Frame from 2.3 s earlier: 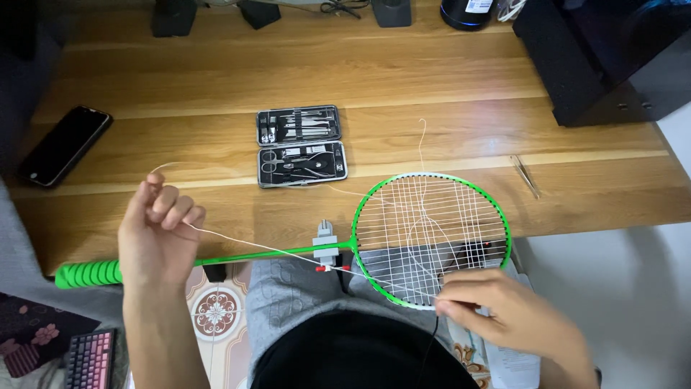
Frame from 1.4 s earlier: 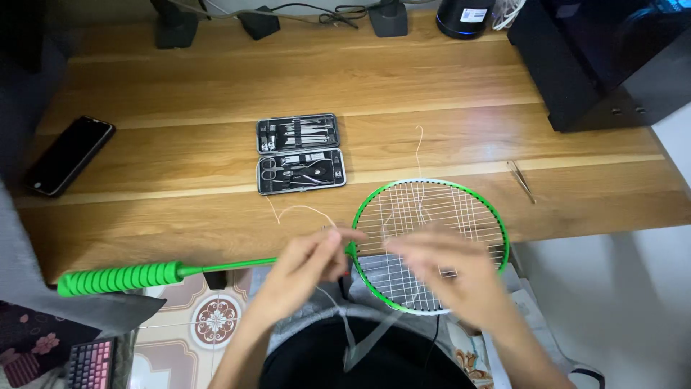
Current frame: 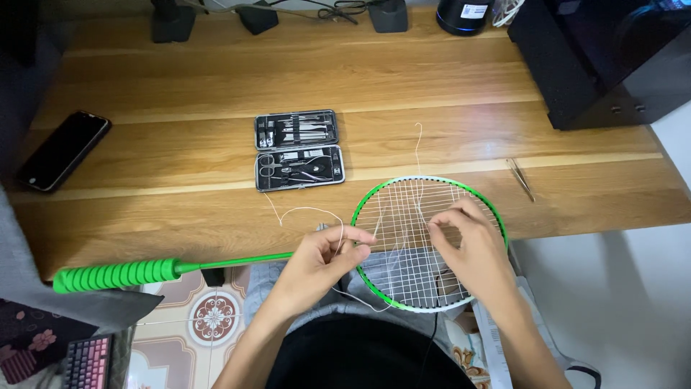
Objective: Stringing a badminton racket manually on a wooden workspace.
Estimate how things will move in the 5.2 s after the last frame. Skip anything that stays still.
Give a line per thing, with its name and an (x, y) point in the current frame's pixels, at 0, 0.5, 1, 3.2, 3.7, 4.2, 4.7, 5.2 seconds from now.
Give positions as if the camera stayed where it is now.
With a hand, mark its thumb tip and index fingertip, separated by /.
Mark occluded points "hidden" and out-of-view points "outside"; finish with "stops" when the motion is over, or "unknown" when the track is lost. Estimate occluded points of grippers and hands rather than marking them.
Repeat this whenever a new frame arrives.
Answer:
white racket string: (341, 238) (331, 232) (351, 319) (271, 356) (271, 349) (338, 314) (347, 324) (319, 305)
left hand: (365, 252)/(373, 246) (359, 243)/(365, 232) (372, 293)/(378, 273) (182, 287)/(191, 290) (271, 256)/(285, 248) (365, 300)/(371, 343) (326, 349)/outside (253, 323)/(253, 336)
right hand: (433, 230)/(436, 224) (402, 296)/(401, 286) (357, 366)/(333, 349) unknown

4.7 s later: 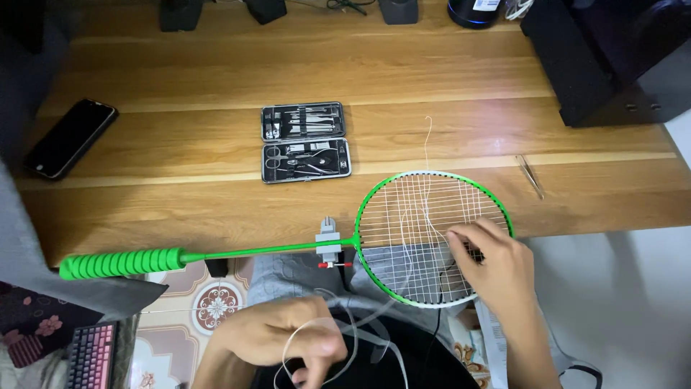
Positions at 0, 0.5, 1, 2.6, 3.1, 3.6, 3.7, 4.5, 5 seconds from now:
white racket string: (351, 322) (323, 303) (343, 279) (370, 342) (272, 308) (263, 304) (263, 293) (227, 250) (330, 316)
left hand: (331, 348)/outside (258, 322)/(257, 333) (332, 279)/(322, 296) (349, 356)/(350, 351) (216, 226)/(227, 236) (150, 202)/(166, 216) (128, 200)/(141, 210) (153, 220)/(154, 229) (354, 271)/(360, 262)
right hand: (450, 234)/(454, 229) (439, 240)/(442, 233) (403, 292)/(402, 289) unknown

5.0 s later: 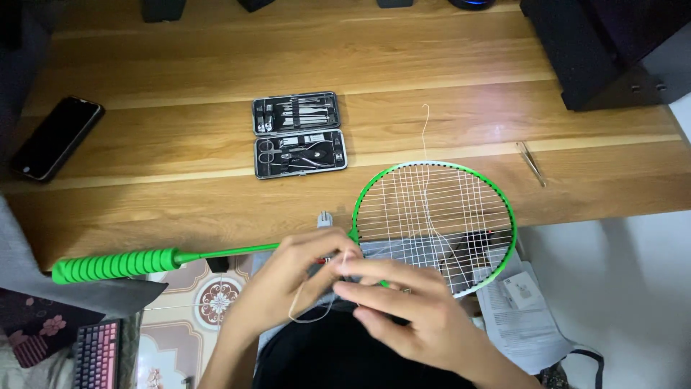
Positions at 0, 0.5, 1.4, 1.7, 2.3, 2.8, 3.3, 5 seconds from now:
white racket string: (324, 313) (301, 303) (284, 292) (283, 294) (327, 319) (344, 320) (334, 317) (327, 363)
left hand: (349, 267)/(354, 257) (304, 232)/(318, 234) (279, 225)/(282, 213) (281, 226)/(284, 212) (359, 293)/(361, 295) (348, 297)/(346, 302) (307, 271)/(312, 281) (373, 326)/(386, 305)
right hand: (360, 308)/(345, 286) (450, 239)/(455, 233) (446, 242)/(448, 235) (442, 256)/(444, 256) (363, 331)/(364, 322) (366, 357)/(363, 347) (369, 362)/(371, 355) outside

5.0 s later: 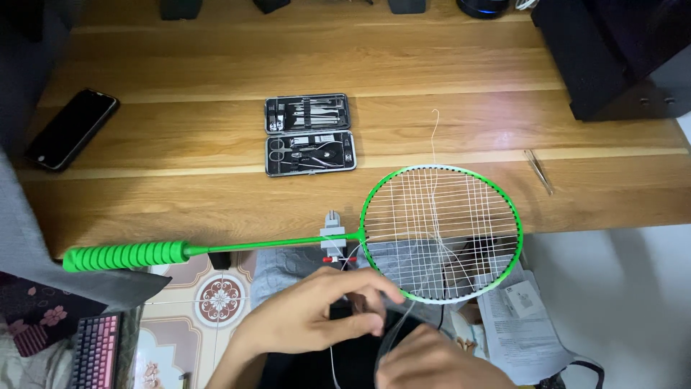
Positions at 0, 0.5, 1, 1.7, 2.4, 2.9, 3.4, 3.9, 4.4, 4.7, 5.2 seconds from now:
white racket string: (333, 362) (409, 319) (375, 331) (401, 359) (357, 345) (264, 265) (277, 266) (284, 251) (335, 269) (351, 259) (352, 315)
left hand: (379, 327)/(393, 306) (398, 366)/(413, 340) (358, 368)/(350, 374) (376, 331)/(380, 347) (326, 327)/(354, 307) (159, 258)/(171, 260) (157, 249)/(168, 253) (193, 248)/(205, 247) (306, 255)/(312, 247) (341, 263)/(345, 237) (363, 293)/(362, 294)

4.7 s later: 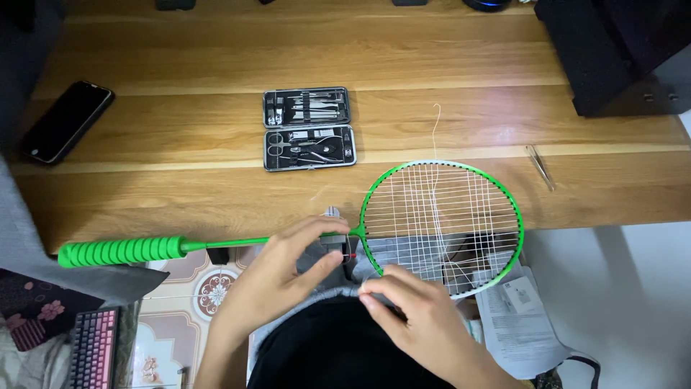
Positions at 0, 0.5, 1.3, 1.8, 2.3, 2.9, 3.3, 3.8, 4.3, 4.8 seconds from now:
white racket string: (350, 254) (351, 311) (304, 304) (284, 277) (293, 279) (273, 273) (256, 266) (240, 269) (240, 255) (267, 191)
left hand: (340, 258)/(345, 232) (362, 289)/(361, 289) (274, 258)/(280, 275) (184, 194)/(199, 214) (200, 205)/(220, 215) (135, 184)/(145, 198) (75, 193)/(89, 210) (29, 212)/(38, 222) (14, 218)/(27, 221) (156, 185)/(170, 188)
right hand: (365, 300)/(366, 293) (331, 336)/(331, 324) (345, 358)/(349, 348) (359, 345)/(363, 340) (377, 329)/(382, 327) (382, 332)/(385, 328) (388, 317)/(391, 314) (397, 317)/(402, 315) (429, 295)/(434, 293) (493, 220)/(475, 210)

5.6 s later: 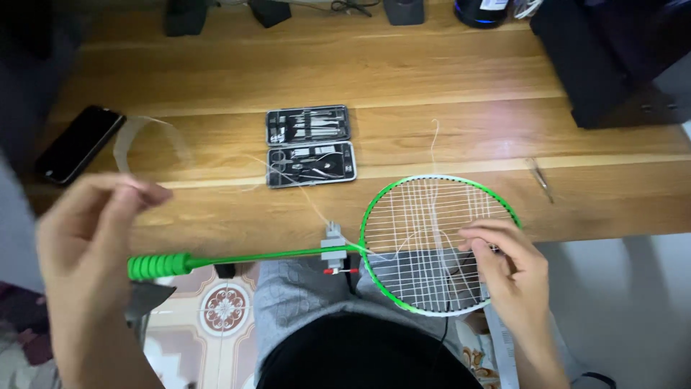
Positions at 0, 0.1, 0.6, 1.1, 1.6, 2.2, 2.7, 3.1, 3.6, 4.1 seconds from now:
white racket string: (270, 169) (253, 150) (291, 175) (296, 174) (298, 175) (298, 174) (298, 175) (300, 176) (384, 303) (378, 320)
left hand: (149, 192)/(165, 198) (144, 186)/(159, 188) (264, 199)/(273, 199) (276, 202)/(284, 203) (280, 205)/(285, 197) (281, 208)/(287, 201) (283, 210)/(289, 201) (285, 210)/(290, 202) (359, 288)/(362, 299) (398, 305)/(400, 324)
right hand: (477, 244)/(466, 232) (478, 245)/(467, 235) (451, 265)/(457, 258) (456, 263)/(459, 258) (468, 266)/(469, 256) (459, 278)/(465, 271) (456, 281)/(459, 276) (450, 300)/(455, 297) (384, 349)/(373, 324) (375, 368)/(377, 362)

